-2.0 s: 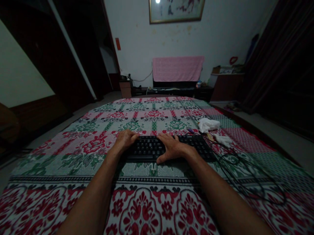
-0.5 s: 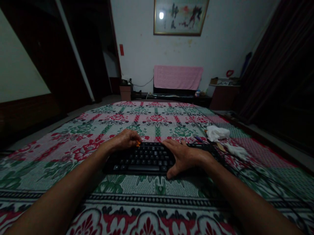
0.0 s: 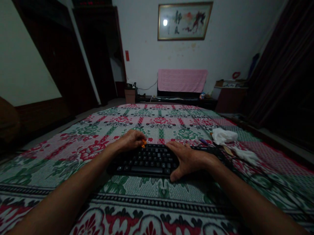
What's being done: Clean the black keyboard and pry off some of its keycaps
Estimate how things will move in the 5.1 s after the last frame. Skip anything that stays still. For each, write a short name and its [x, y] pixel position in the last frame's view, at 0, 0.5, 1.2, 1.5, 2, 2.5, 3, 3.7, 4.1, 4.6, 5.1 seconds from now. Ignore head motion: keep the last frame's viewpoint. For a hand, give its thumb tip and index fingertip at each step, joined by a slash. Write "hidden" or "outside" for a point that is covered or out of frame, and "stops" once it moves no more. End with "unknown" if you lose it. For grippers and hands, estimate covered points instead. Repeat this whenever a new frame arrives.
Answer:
small orange cleaning cloth: [144, 144] [145, 142] [148, 151] [150, 152] [151, 152] [151, 152] [157, 159] [157, 167] [142, 162] [142, 156] [144, 151]
left hand: [141, 142]/[146, 141] [144, 141]/[148, 140] [143, 150]/[150, 153] [146, 149]/[153, 151] [148, 150]/[156, 152] [150, 152]/[154, 153] [154, 160]/[158, 161] [155, 166]/[159, 169] [136, 159]/[142, 164] [137, 155]/[142, 157] [140, 149]/[145, 150]

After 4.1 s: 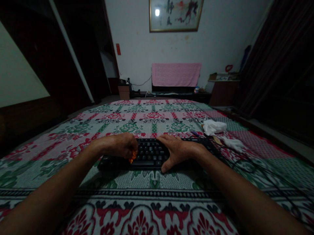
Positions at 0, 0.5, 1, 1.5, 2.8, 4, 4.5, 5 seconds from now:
small orange cleaning cloth: [133, 156] [134, 150] [135, 145] [134, 141] [130, 137] [116, 133] [117, 137] [113, 142]
left hand: [127, 154]/[133, 158] [129, 150]/[134, 152] [132, 144]/[137, 145] [130, 141]/[135, 141] [127, 138]/[131, 138] [113, 136]/[118, 135] [113, 138]/[118, 138] [109, 143]/[114, 143]

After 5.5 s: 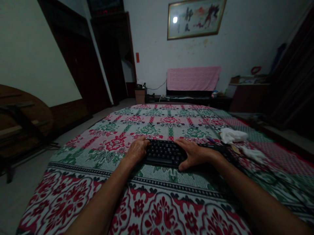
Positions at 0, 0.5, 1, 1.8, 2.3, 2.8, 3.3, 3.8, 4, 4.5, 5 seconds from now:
small orange cleaning cloth: [137, 141] [137, 140] [137, 139] [157, 147] [160, 147] [159, 151] [137, 144] [138, 146] [133, 151] [132, 154] [133, 154]
left hand: [145, 145]/[149, 148] [150, 146]/[154, 147] [135, 140]/[139, 138] [156, 148]/[158, 137] [159, 148]/[162, 140] [135, 141]/[139, 138] stops

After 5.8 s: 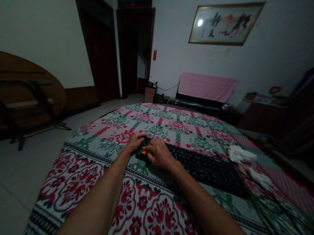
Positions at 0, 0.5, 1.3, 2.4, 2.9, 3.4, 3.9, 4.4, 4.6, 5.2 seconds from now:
small orange cleaning cloth: [144, 152] [154, 154] [154, 147] [151, 144] [162, 148] [164, 147] [167, 148] [158, 152] [162, 152] [154, 153]
right hand: [147, 153]/[144, 152] [157, 156]/[155, 157] [157, 148]/[154, 147] [154, 144]/[151, 143] [166, 149]/[163, 148] [168, 148]/[165, 148] [172, 150]/[170, 152] [163, 152]/[160, 153] [167, 154]/[165, 155] [159, 155]/[155, 154]

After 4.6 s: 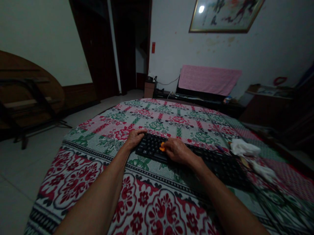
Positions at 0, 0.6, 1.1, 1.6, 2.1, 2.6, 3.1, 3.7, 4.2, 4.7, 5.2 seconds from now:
small orange cleaning cloth: [162, 147] [155, 149] [159, 151] [157, 153] [148, 152] [163, 157] [167, 157] [172, 152] [173, 153] [172, 157] [184, 160]
right hand: [167, 149]/[165, 151] [159, 151]/[155, 149] [163, 152]/[161, 152] [161, 153]/[159, 153] [152, 155]/[149, 154] [167, 157]/[165, 158] [171, 158]/[170, 160] [176, 153]/[173, 155] [176, 154]/[174, 155] [177, 162]/[170, 160] [190, 161]/[183, 160]

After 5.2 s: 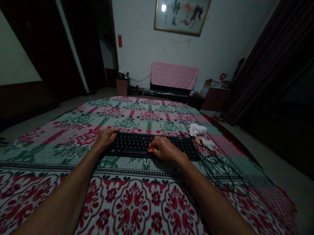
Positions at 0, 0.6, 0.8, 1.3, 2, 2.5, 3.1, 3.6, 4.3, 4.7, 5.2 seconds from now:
small orange cleaning cloth: [151, 149] [161, 151] [159, 148] [171, 141] [169, 145] [169, 144] [170, 145] [178, 134] [173, 137] [167, 140] [163, 145]
left hand: [117, 133]/[121, 131] [134, 139]/[136, 136] [134, 139]/[136, 136] [133, 139]/[135, 135] [134, 139]/[135, 136] [136, 137]/[138, 132] [143, 137]/[145, 135] stops
right hand: [155, 149]/[150, 149] [164, 151]/[159, 152] [165, 149]/[159, 149] [174, 143]/[171, 143] [172, 145]/[169, 147] [171, 145]/[169, 145] [172, 147]/[170, 147] [180, 136]/[177, 137] [177, 137]/[171, 138] [170, 140]/[165, 138] [168, 145]/[162, 143]

